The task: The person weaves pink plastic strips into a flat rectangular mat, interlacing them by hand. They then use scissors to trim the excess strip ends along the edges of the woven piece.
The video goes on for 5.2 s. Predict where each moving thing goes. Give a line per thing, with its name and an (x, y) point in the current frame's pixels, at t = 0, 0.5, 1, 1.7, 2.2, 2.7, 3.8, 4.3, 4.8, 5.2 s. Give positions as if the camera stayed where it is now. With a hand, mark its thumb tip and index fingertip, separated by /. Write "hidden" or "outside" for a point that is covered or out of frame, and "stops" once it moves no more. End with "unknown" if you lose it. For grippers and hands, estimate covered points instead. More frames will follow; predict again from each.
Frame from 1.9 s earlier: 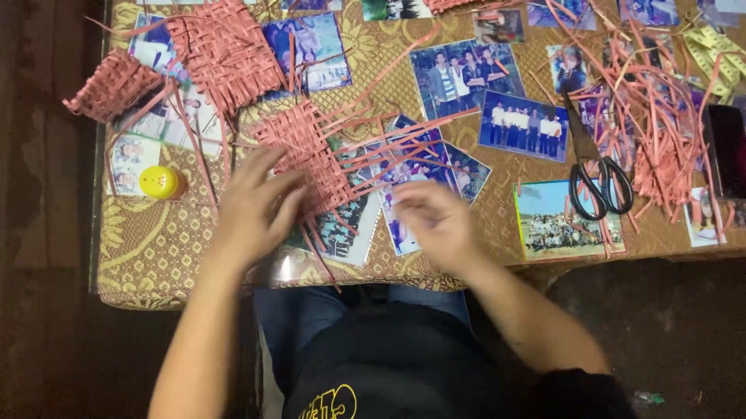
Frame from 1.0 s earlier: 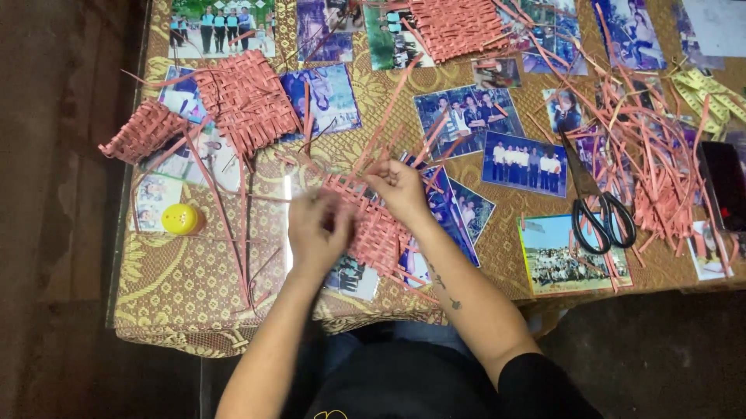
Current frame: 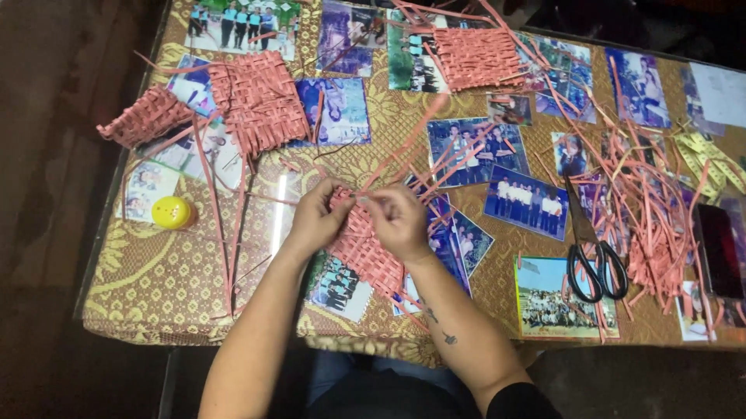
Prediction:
pink woven mat with loose strip ends: (364, 242) (362, 242) (362, 245) (362, 253) (362, 248) (358, 274) (359, 244) (356, 248) (356, 249) (356, 242)
left hand: (354, 202)/(352, 188) (344, 199)/(340, 169) (346, 198)/(322, 175) (358, 206)/(355, 208) (355, 206)/(356, 208) (374, 239)/(370, 215) (369, 254)/(370, 234) (402, 277)/(384, 241) (394, 266)/(385, 249) (393, 260)/(394, 246)
right hand: (370, 194)/(377, 188) (368, 199)/(366, 187) (370, 193)/(368, 183) (365, 212)/(368, 202) (366, 198)/(366, 195) (374, 197)/(377, 193) (407, 226)/(408, 219) (418, 234)/(413, 235) (417, 249)/(415, 243) (416, 249)/(422, 252)

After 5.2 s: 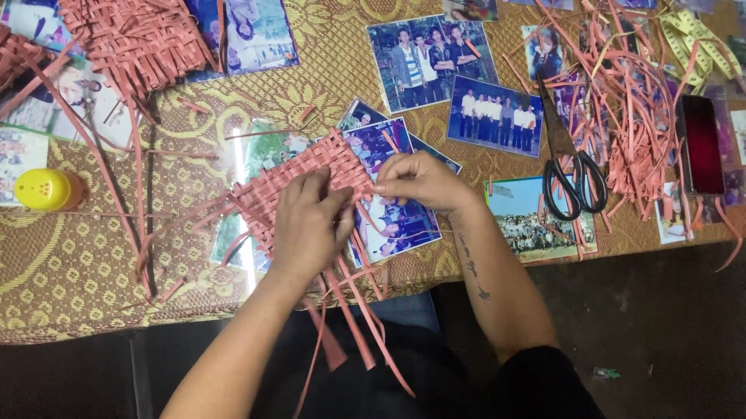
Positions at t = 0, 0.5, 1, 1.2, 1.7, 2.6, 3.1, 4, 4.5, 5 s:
left hand: (350, 210)/(349, 194) (353, 213)/(357, 207) (345, 211)/(352, 207) (347, 210)/(352, 207) (351, 210)/(344, 204) (347, 213)/(341, 199) (348, 213)/(344, 207) (346, 215)/(344, 201) stops
right hand: (375, 195)/(382, 197) (375, 195)/(382, 193) (373, 191)/(381, 197) (370, 190)/(379, 197) (382, 193)/(377, 183) (378, 195)/(382, 196) (381, 193)/(386, 196) (377, 196)/(375, 189) (387, 171)/(385, 168) (391, 226)/(392, 214)

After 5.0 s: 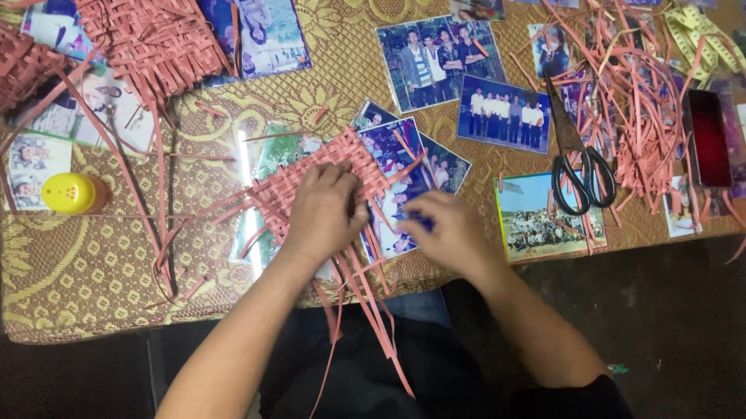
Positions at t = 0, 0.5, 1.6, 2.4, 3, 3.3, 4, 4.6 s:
pink woven mat with loose strip ends: (318, 191) (317, 195) (351, 244) (336, 236) (330, 234) (326, 236) (314, 240) (219, 218)
left hand: (362, 210)/(358, 192) (364, 204)/(342, 161) (354, 210)/(341, 195) (326, 204)/(314, 187) (327, 205)/(316, 186) (328, 207)/(318, 190) (314, 207)/(310, 190) (269, 244)/(280, 221)
right hand: (402, 220)/(402, 209) (384, 200)/(387, 196) (389, 204)/(401, 195) (388, 203)/(388, 196) (412, 192)/(421, 200) (434, 213)/(447, 219) (578, 185)/(573, 185) (659, 248)/(660, 233)

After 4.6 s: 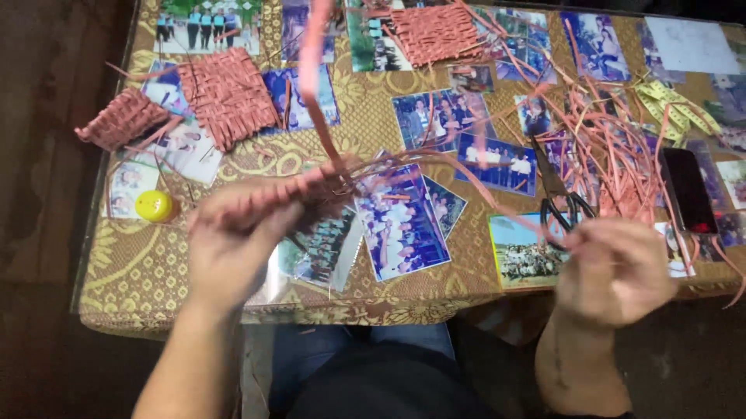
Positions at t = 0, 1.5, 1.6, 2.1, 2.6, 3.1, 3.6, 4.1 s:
pink woven mat with loose strip ends: (274, 198) (320, 220) stops
left hand: (303, 212)/(311, 200) (353, 251)/(359, 227) (353, 252)/(359, 232) (356, 253)/(355, 246) (357, 256)/(352, 230) (355, 256)/(352, 223) (355, 257)/(354, 229) (355, 259)/(351, 224)
right hand: (581, 241)/(579, 229) (396, 248)/(392, 229) (386, 246)/(386, 226) (388, 257)/(382, 249) (397, 258)/(393, 260) (388, 256)/(383, 260) (381, 252)/(378, 257) (390, 251)/(387, 256)

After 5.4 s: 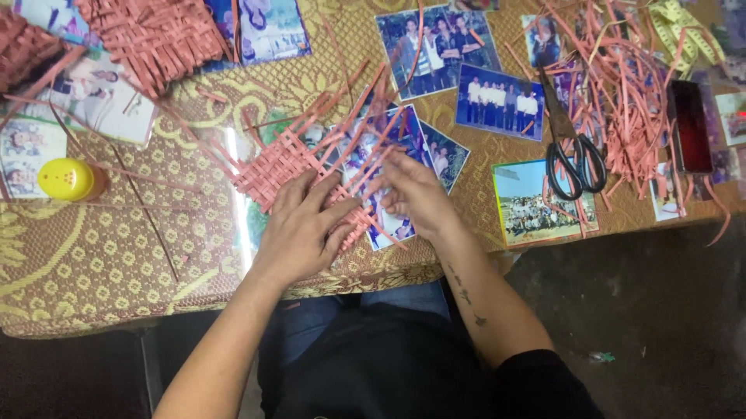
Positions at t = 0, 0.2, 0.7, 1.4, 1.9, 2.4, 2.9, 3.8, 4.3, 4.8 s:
pink woven mat with loose strip ends: (301, 190) (304, 193) (320, 154) (345, 119) (330, 136) (322, 135) (319, 122) (336, 117) (340, 116) (343, 127)
black-handled scissors: (563, 137) (563, 137) (563, 137) (563, 137) (563, 137) (563, 142) (603, 127) (470, 223) (454, 213) (471, 227)
left hand: (354, 231)/(357, 208) (354, 229)/(358, 204) (381, 174)/(380, 161) (384, 158)/(398, 150) (390, 173)/(382, 168) (387, 170)/(376, 167) (394, 153)/(382, 148) (407, 145)/(396, 145) (404, 152)/(398, 148) (372, 135)/(380, 122)
right hand: (390, 163)/(385, 157) (398, 171)/(392, 167) (499, 98)/(484, 97) (427, 152)/(429, 138) (534, 169)/(549, 157) (567, 189)/(585, 167) (569, 177)/(589, 156) (466, 249)/(464, 240) (446, 232)/(451, 232) (461, 251)/(462, 252)

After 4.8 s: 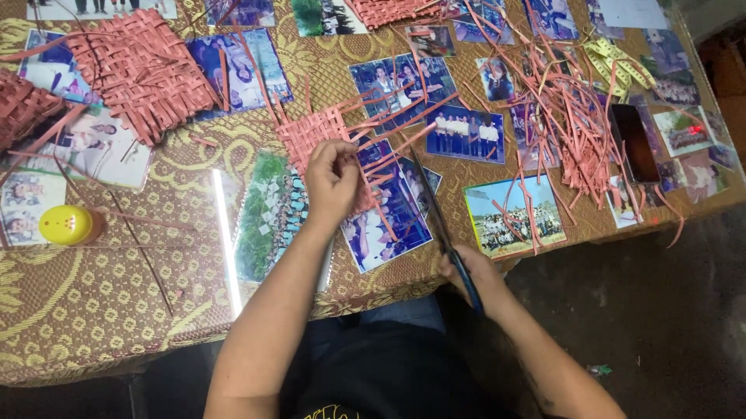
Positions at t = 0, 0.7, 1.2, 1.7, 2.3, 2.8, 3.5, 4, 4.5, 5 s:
pink woven mat with loose strip ends: (323, 159) (330, 163) (288, 146) (330, 194) (333, 188) (315, 194) (323, 197) (322, 198) (332, 214) (332, 214)
black-handled scissors: (446, 242) (468, 280) (463, 286) (441, 252) (438, 243) (445, 264) (426, 256) (424, 256) (419, 235) (414, 233)
left hand: (349, 165)/(355, 153) (351, 190)/(299, 161) (302, 157)/(290, 146) (354, 208)/(342, 192) (346, 198)/(327, 175) (320, 204)/(317, 188) (325, 207)/(324, 193) (322, 205)/(320, 191) (338, 227)/(337, 207) (334, 222)/(335, 201)
right hand: (438, 264)/(441, 266) (478, 320)/(467, 299) (481, 346)/(456, 296) (441, 293)/(421, 262) (435, 265)/(420, 268) (452, 314)/(430, 269) (430, 291)/(418, 274) (427, 293)/(415, 276) (425, 271)/(410, 247) (409, 260)/(409, 269)

